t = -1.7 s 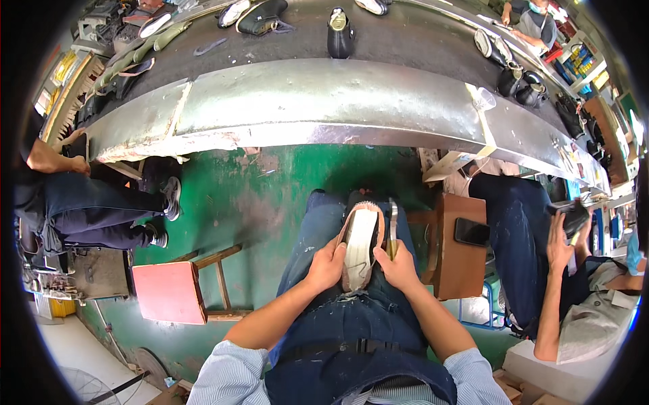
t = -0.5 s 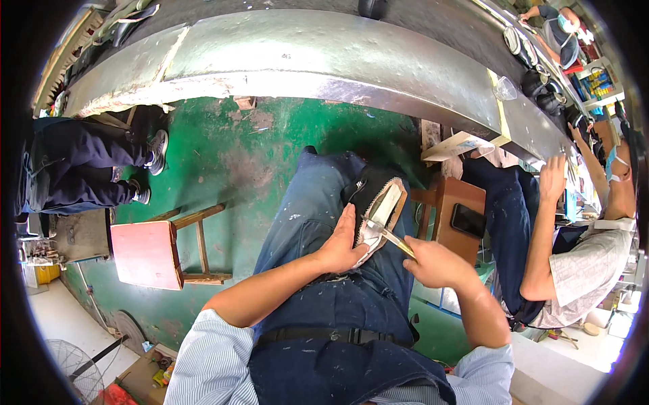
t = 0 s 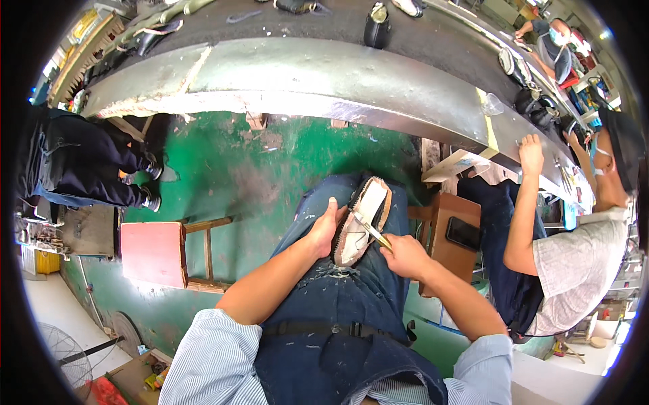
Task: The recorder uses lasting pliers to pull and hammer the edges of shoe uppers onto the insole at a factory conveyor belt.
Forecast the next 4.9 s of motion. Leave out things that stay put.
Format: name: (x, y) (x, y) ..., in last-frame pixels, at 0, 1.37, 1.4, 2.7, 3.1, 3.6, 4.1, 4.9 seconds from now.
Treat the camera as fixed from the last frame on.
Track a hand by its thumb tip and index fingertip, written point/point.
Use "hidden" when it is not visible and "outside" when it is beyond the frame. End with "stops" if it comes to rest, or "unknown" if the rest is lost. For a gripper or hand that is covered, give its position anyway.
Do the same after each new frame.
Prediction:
black ankle boot on a last: (362, 220) (360, 229) (358, 226) (368, 229) (372, 230) (370, 226) (374, 225) (373, 221)
metal lasting pliers: (373, 232) (382, 211) (380, 212) (397, 252) (393, 241) (389, 244) (416, 235) (399, 229)
left hand: (337, 200)/(356, 209) (353, 234)/(351, 212) (348, 233)/(341, 213) (351, 208)/(354, 212) (352, 213)/(356, 211) (354, 215)/(355, 207) (377, 228)/(358, 193) (371, 225)/(376, 196)
right hand: (383, 252)/(385, 247) (386, 227)/(388, 231) (384, 231)/(386, 235) (402, 276)/(403, 261) (409, 265)/(409, 250) (393, 262)/(397, 258) (414, 266)/(408, 257) (402, 247)/(392, 249)

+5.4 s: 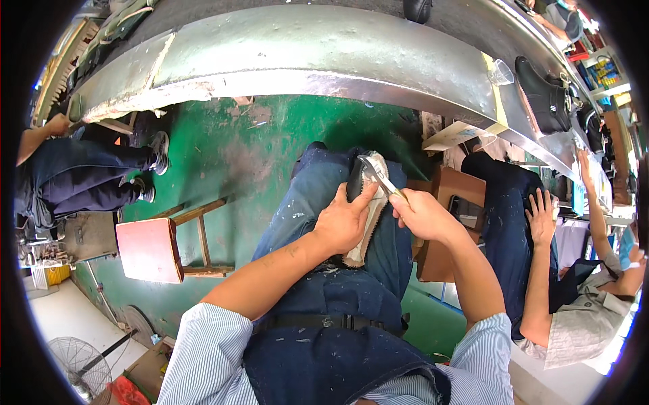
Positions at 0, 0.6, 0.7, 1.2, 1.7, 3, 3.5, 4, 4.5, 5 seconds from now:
black ankle boot on a last: (365, 208) (368, 206) (367, 207) (366, 206) (367, 209) (348, 216) (350, 211) (352, 180) outside outside
metal lasting pliers: (383, 182) (384, 214) (385, 220) (370, 253) (380, 266) (362, 262) stops
left hand: (365, 209)/(372, 180) (368, 213)/(342, 177) (369, 217)/(343, 178) (374, 214)/(350, 178) (356, 243)/(338, 200) (328, 184)/(365, 202) (332, 190)/(363, 202) (320, 165)/(340, 152) (413, 1)/outside (385, 45)/(371, 21)
right hand: (398, 192)/(400, 210) (392, 232)/(397, 230) (394, 237)/(399, 235) (399, 271)/(397, 247) (393, 285)/(390, 286) (383, 272)/(393, 243) (361, 243)/(374, 211) (385, 269)/(396, 246) stops

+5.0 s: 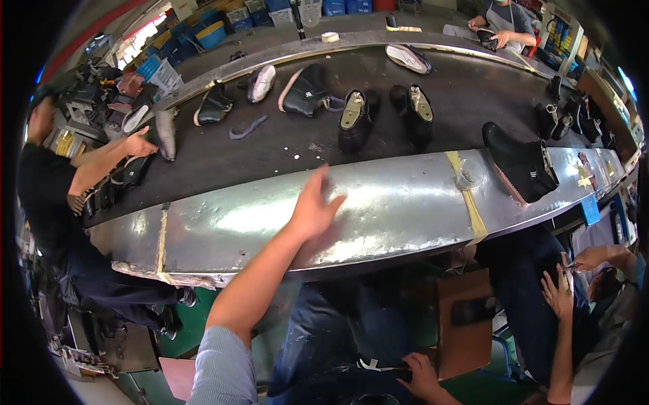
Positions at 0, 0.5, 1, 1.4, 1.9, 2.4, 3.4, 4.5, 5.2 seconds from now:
black ankle boot on a last: (213, 105) (213, 105) (213, 105) (213, 105) (213, 105) (213, 105) (231, 109) (300, 345) (336, 362)
metal lasting pliers: (379, 367) (426, 335) (441, 299) (479, 348) (457, 344) (444, 234) (429, 244) (453, 368) (387, 332)
left hand: (344, 197)/(326, 172) (286, 333)/(295, 338) (241, 322)/(238, 315) (235, 355)/(236, 350) (223, 322)/(226, 317) (219, 159)/(229, 165) (215, 117)/(220, 118) (265, 350)/(287, 333) (322, 327)/(322, 301)
right hand: (395, 380)/(403, 362) (420, 360)/(421, 349) (431, 322)/(436, 317) (466, 367)/(470, 362) (456, 357)/(462, 349) (449, 241)/(451, 225) (435, 245)/(435, 225) outside (353, 371)/(368, 355)

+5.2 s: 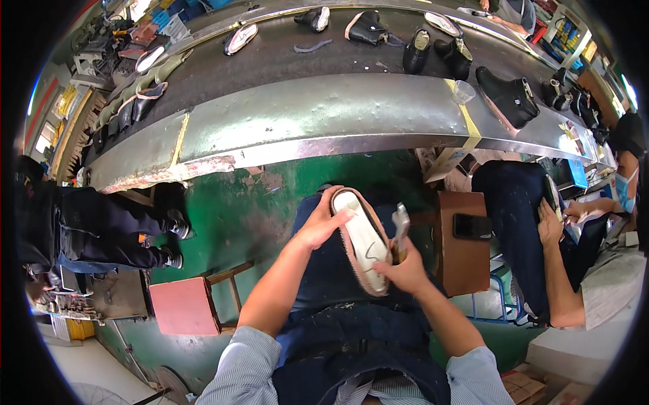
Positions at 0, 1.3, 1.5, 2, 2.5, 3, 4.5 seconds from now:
black ankle boot on a last: (361, 241) (363, 256) (364, 256) (366, 250) (378, 247) (368, 248) (380, 239)
metal lasting pliers: (401, 233) (384, 242) (384, 240) (389, 222) (408, 235) (426, 266) (398, 252)
left hand: (346, 206)/(344, 188) (360, 224)/(362, 208) (362, 218)/(364, 207) (355, 242)/(350, 227) (364, 283)/(350, 240) (378, 194)/(376, 203) (375, 242)/(358, 219)
right hand: (374, 263)/(388, 247) (388, 264)/(390, 258) (393, 261)/(397, 258) (382, 246)/(394, 242) (392, 263)/(394, 254) (421, 283)/(416, 276) (409, 268)/(406, 255)

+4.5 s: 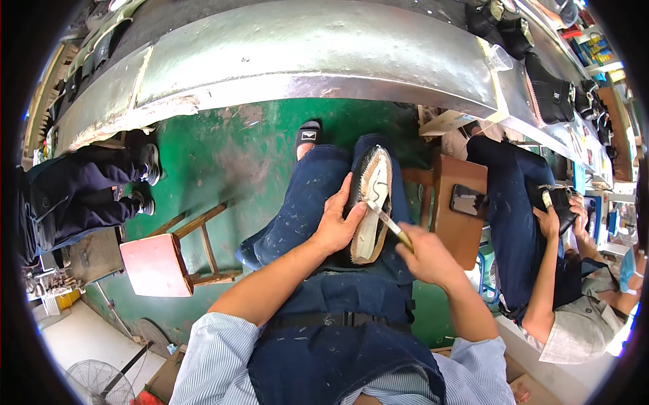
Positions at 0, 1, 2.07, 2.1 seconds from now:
black ankle boot on a last: (371, 205) (371, 209) (359, 201) (359, 198)
metal lasting pliers: (390, 224) (386, 186) (408, 244) (408, 243)
left hand: (365, 207)/(348, 175) (363, 212)/(368, 182) (360, 162)/(365, 166) (353, 154)/(365, 158)
right hand: (400, 246)/(398, 229) (397, 200)/(399, 216) (410, 253)/(399, 259) (412, 253)/(399, 257)

